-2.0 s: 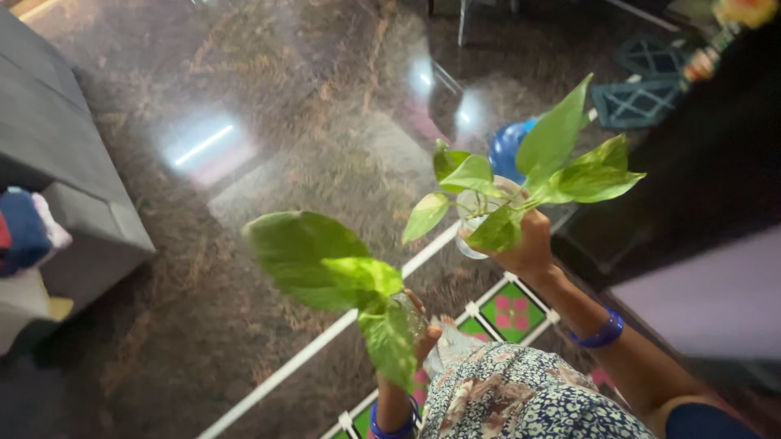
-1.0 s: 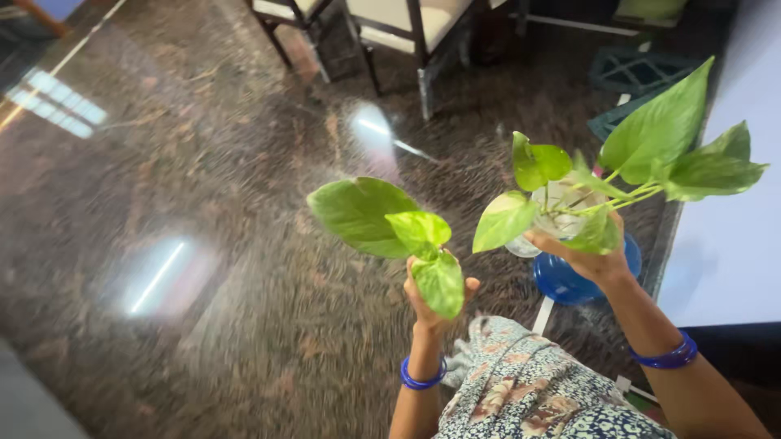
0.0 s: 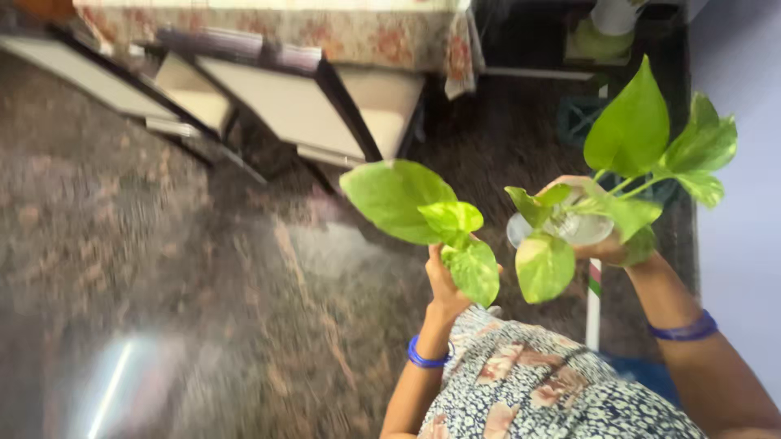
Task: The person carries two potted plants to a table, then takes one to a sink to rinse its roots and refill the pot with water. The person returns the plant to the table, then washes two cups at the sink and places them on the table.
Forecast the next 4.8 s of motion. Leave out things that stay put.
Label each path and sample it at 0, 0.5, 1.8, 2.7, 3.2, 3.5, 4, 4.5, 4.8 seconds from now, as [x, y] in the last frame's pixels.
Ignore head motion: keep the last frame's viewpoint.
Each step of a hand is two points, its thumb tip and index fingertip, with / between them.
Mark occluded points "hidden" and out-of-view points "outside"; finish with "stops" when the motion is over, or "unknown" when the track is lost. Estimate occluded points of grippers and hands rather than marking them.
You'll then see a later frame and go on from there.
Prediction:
small glass jar with pothos cutting: [451, 237] [402, 262] [235, 171] [272, 174] stops
large pothos cutting with roots: [610, 195] [620, 210] [457, 119] [432, 86] [447, 62] [440, 58] [436, 55] [425, 63] [428, 30]
tall clear footed vase: [561, 222] [580, 212] [528, 113] [472, 82] [473, 63] [470, 58] [478, 53] [470, 71] [470, 71]
left hand: [492, 270]/[454, 228] [472, 244]/[432, 213] [337, 159]/[325, 151] [311, 191]/[291, 185] [322, 211]/[318, 207] [357, 200]/[353, 195] [435, 169]/[412, 139] [431, 133]/[390, 101] [428, 125]/[385, 92]
right hand: [556, 257]/[541, 198] [558, 262]/[571, 196] [428, 153]/[431, 101] [405, 137]/[404, 81] [427, 113]/[414, 85] [418, 118]/[414, 83] [430, 109]/[427, 39] [429, 78]/[416, 55] [433, 54]/[425, 28]

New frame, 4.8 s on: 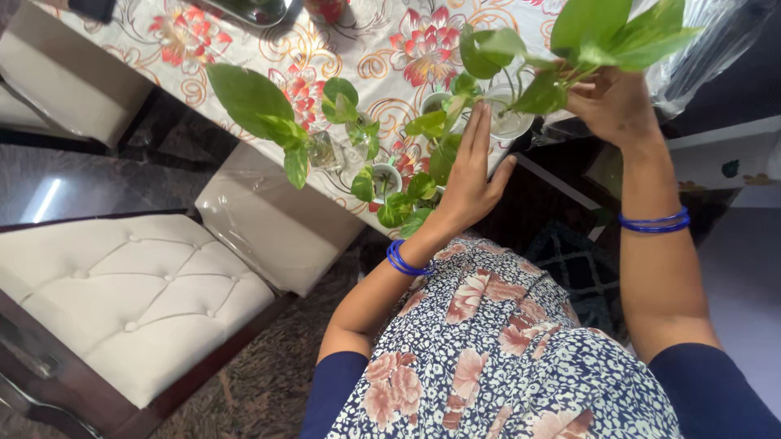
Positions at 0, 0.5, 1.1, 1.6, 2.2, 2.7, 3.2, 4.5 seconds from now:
large pothos cutting with roots: [559, 63] [593, 35] [583, 45] [542, 34] [539, 32] [559, 15] [564, 4] [549, 10]
left hand: [512, 158]/[484, 106] [529, 114]/[500, 79] [541, 96]/[535, 55] [538, 86]/[536, 51] [546, 74]/[545, 40] [567, 59]/[567, 23] [579, 49]/[580, 10] [576, 55]/[566, 6]
right hand: [550, 89]/[555, 59] [583, 66]/[590, 37] [586, 70]/[592, 31] [565, 90]/[576, 39] [549, 93]/[545, 82] [572, 88]/[569, 73] [591, 68]/[594, 49] [493, 144]/[522, 97]

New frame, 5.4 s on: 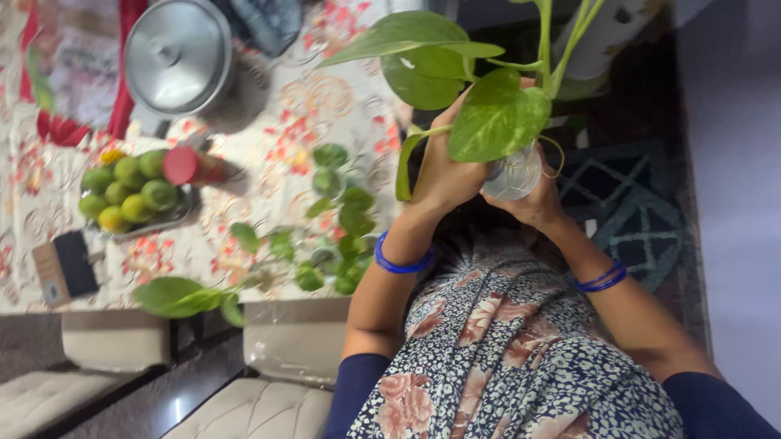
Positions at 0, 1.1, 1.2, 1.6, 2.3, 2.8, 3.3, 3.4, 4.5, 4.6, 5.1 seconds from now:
large pothos cutting with roots: [494, 88] outside outside outside outside outside outside outside outside outside outside
tall clear footed vase: [510, 173] outside outside outside outside outside outside outside outside outside outside
left hand: [518, 132]/[520, 86] outside outside outside outside outside outside outside outside outside outside
right hand: [483, 192]/[510, 139] outside outside outside outside outside outside outside outside outside outside

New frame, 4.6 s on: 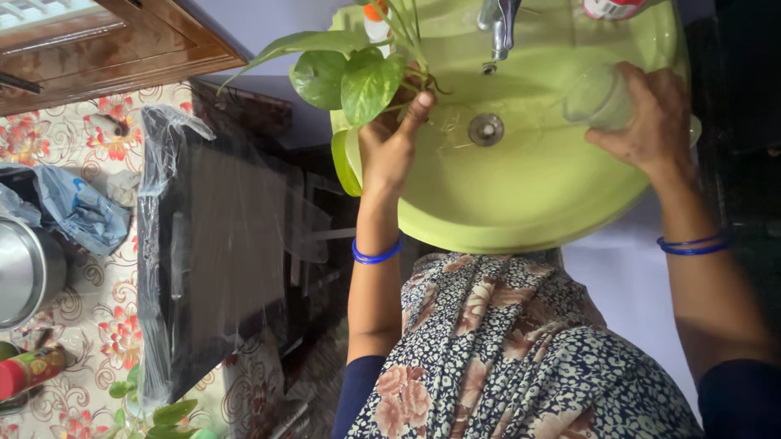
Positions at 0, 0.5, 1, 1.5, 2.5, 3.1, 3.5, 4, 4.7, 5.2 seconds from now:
large pothos cutting with roots: [378, 66] [378, 69] [378, 68] [386, 69] [383, 75] [386, 73] [385, 70] [384, 71] [393, 66] [412, 85]
tall clear footed vase: [616, 104] [584, 109] [596, 95] [609, 99] [588, 91] [598, 92] [602, 88] [605, 88] [610, 81] [621, 87]
left hand: [427, 99]/[414, 75] [427, 101]/[412, 75] [424, 102]/[411, 79] [433, 102]/[418, 75] [426, 106]/[413, 83] [429, 104]/[415, 82] [428, 104]/[417, 82] [427, 104]/[413, 82] [432, 101]/[420, 80] [447, 100]/[442, 85]
right hand: [595, 132]/[622, 79] [566, 139]/[583, 81] [576, 125]/[599, 66] [590, 130]/[614, 72] [572, 124]/[586, 57] [581, 124]/[596, 60] [586, 123]/[605, 60] [589, 121]/[608, 59] [592, 122]/[609, 54] [611, 126]/[627, 65]

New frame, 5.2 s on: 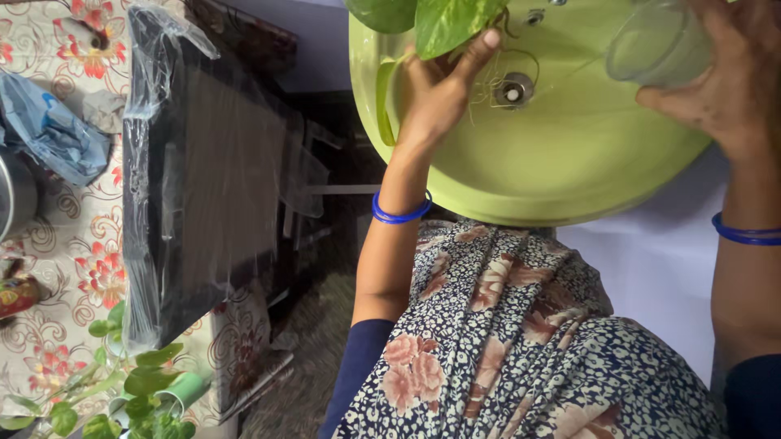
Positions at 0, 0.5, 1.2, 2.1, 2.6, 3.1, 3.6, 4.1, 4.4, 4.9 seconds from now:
large pothos cutting with roots: [451, 18] [451, 1] outside outside outside outside outside [440, 4] stops
tall clear footed vase: [681, 46] [681, 48] [668, 56] [669, 59] [673, 56] [682, 55] [684, 52] [686, 48] [690, 43] [692, 42]
left hand: [494, 40]/[485, 23] [492, 40]/[480, 18] [485, 54]/[471, 29] [487, 65]/[473, 43] [485, 67]/[473, 46] [482, 71]/[470, 45] [484, 72]/[472, 47] [484, 76]/[472, 56] stops
right hand: [658, 92]/[696, 20] [655, 92]/[695, 13] [634, 94]/[666, 11] [632, 100]/[663, 14] [637, 100]/[665, 9] [642, 99]/[672, 7] [643, 100]/[676, 0] [641, 95]/outside [645, 92]/outside [645, 92]/outside

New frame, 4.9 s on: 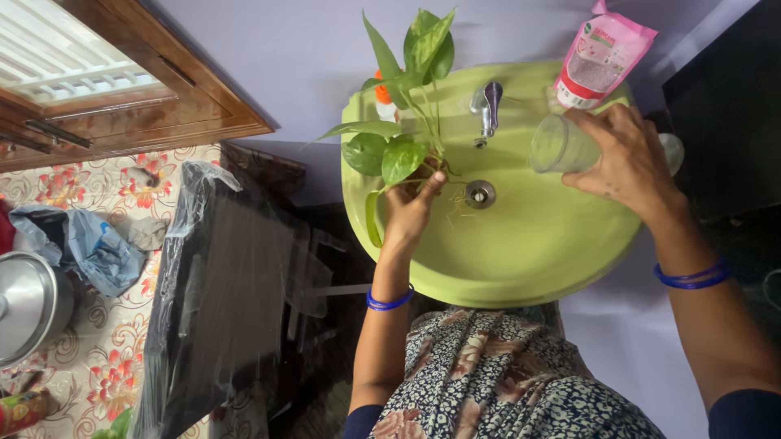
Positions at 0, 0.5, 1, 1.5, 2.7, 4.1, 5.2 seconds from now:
tall clear footed vase: [589, 146] [589, 147] [590, 148] [592, 145] [593, 141] [598, 136] [601, 132]

